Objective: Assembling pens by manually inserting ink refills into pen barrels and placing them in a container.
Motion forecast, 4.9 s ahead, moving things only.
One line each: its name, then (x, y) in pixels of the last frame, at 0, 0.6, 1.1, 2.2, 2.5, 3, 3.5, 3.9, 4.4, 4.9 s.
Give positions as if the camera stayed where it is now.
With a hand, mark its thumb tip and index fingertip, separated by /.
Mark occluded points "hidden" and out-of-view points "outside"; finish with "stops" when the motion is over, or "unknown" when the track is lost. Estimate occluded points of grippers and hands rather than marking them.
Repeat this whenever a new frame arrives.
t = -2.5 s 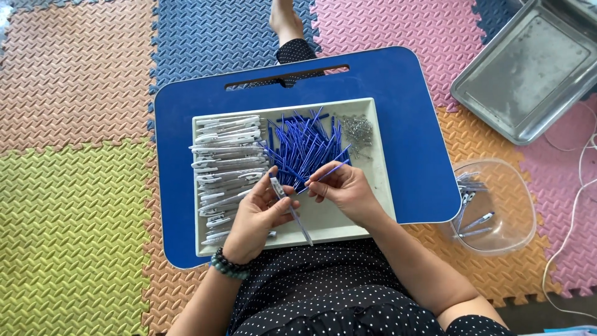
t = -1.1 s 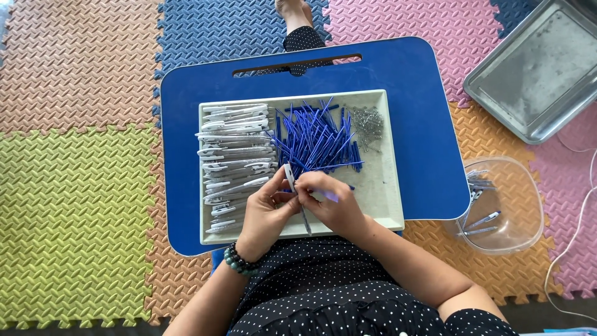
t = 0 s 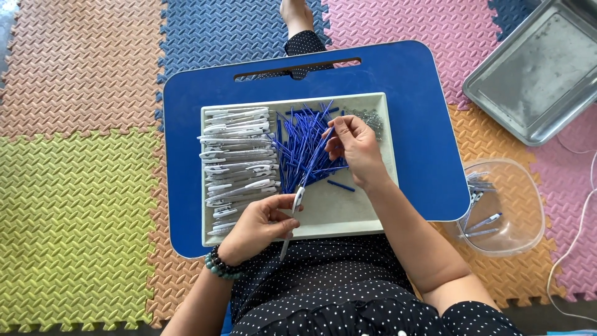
blue ink refill: (318, 152) (314, 168) (379, 118) hidden hidden hidden hidden hidden hidden hidden
bunch of white and blue pens: (477, 205) (477, 205) (477, 205) (477, 205) (477, 205) (467, 192) (463, 198) (485, 199) (470, 195) (473, 165)
left hand: (296, 223)/(296, 197) (295, 212)/(296, 186) (237, 157)/(240, 145) (315, 169)/(310, 138) (319, 167)/(310, 134) (297, 182)/(331, 171) (335, 159)/(370, 137) (282, 119)/(308, 84) (296, 225)/(312, 222) (276, 206)/(281, 200)
right hand: (340, 116)/(332, 125) (315, 160)/(306, 169) (368, 125)/(376, 129) (379, 138)/(376, 119) (511, 175)/(518, 167) (461, 206)/(474, 193) (445, 206)/(462, 213) (457, 208)/(475, 211) (455, 207)/(459, 212) (458, 186)/(449, 176)

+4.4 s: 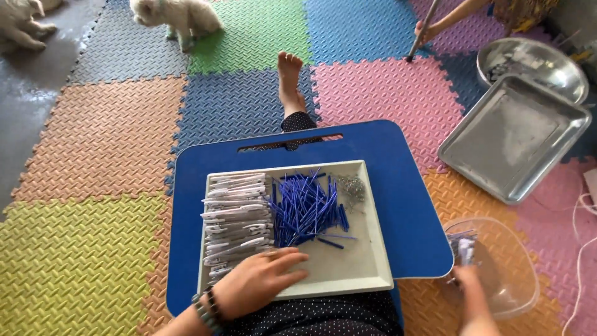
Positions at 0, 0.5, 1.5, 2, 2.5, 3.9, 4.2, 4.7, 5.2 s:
bunch of white and blue pens: (465, 254) (450, 220) (327, 263) stops
white and clear pen barrel: hidden hidden (136, 319) (139, 325) (128, 228) (303, 248) stops
left hand: (291, 275)/(307, 272) (274, 258)/(278, 252) (65, 302)/(60, 291) (138, 323)/(135, 324) (138, 245)/(133, 231) (299, 251)/(299, 231) (297, 246)/(301, 229) (294, 241)/(301, 231) (299, 246)/(303, 235)
right hand: (451, 266)/(456, 271) (440, 239)/(431, 230) (343, 241)/(341, 229) (351, 201)/(351, 201) (339, 231)/(346, 232) (307, 237)/(311, 234) (307, 237)/(312, 232) (309, 239)/(315, 235) (304, 239)/(310, 237)

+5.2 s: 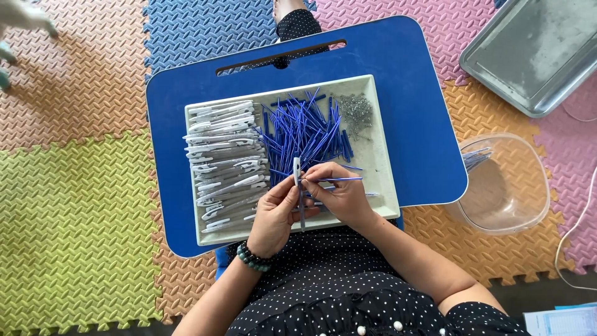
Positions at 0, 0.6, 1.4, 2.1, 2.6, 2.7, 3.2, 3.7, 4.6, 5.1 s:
white and clear pen barrel: (299, 190) (296, 189) (297, 208) (294, 206) (288, 198) (291, 198) (274, 207) (232, 165) hidden hidden
blue ink refill: (335, 180) (326, 177) (315, 154) (308, 150) (299, 162) (301, 166) (312, 185) (342, 140) (351, 140) (356, 139)
left hand: (296, 188)/(301, 175) (293, 187)/(294, 173) (295, 205)/(299, 190) (294, 200)/(294, 190) (289, 193)/(289, 182) (292, 193)/(293, 182) (279, 190)/(286, 187) (229, 182)/(216, 153) (272, 190)/(271, 193) (282, 221)/(279, 218)
right hand: (300, 184)/(307, 182) (297, 177)/(301, 170) (328, 125)/(321, 131) (310, 133)/(310, 140) (291, 167)/(286, 168) (305, 155)/(296, 157) (301, 165)/(296, 172) (338, 140)/(340, 132) (289, 186)/(294, 174) (354, 139)/(344, 156)

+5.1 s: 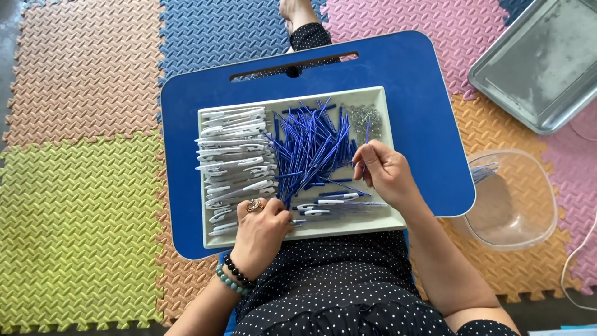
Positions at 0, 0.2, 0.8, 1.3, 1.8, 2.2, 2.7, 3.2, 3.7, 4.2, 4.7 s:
blue ink refill: (366, 146) (369, 143) (347, 180) (384, 131) (371, 144) (374, 136) stops
white and clear pen barrel: (300, 221) (303, 219) (292, 203) (309, 206) (306, 206) (304, 201) stops
left hand: (289, 225)/(286, 222) (293, 222)/(291, 217) (300, 212)/(300, 196) (313, 214)/(312, 197) (311, 211)/(309, 198) stops
right hand: (363, 145)/(353, 162) (359, 150)/(352, 155) (340, 185)/(342, 181) (356, 156)/(351, 148) (356, 159)/(358, 155) (359, 153)/(361, 150) stops

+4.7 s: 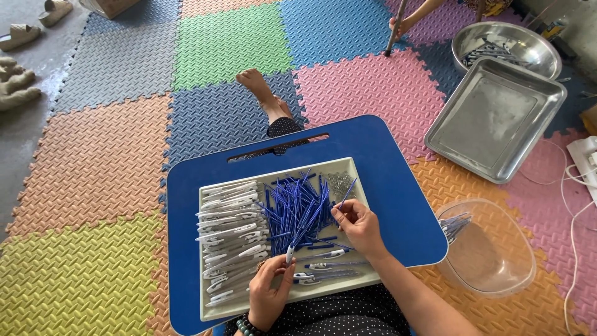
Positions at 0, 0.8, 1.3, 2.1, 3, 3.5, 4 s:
blue ink refill: (345, 198) (327, 231) (324, 221) (318, 230) (285, 239) hidden hidden
white and clear pen barrel: (287, 260) (297, 250) (291, 244) (289, 243) (296, 265) (301, 259) (288, 271)
left hand: (295, 269)/(291, 256) (303, 267)/(296, 240) (294, 257)/(292, 231) (297, 262)/(289, 232) (299, 281)/(301, 253) (301, 280)/(305, 253) (292, 284)/(288, 245)
right hand: (334, 214)/(335, 212) (305, 248)/(306, 241) (299, 237)/(299, 230) (293, 243)/(295, 237) (295, 237)/(294, 240) (309, 226)/(307, 229) (305, 216)/(305, 216)

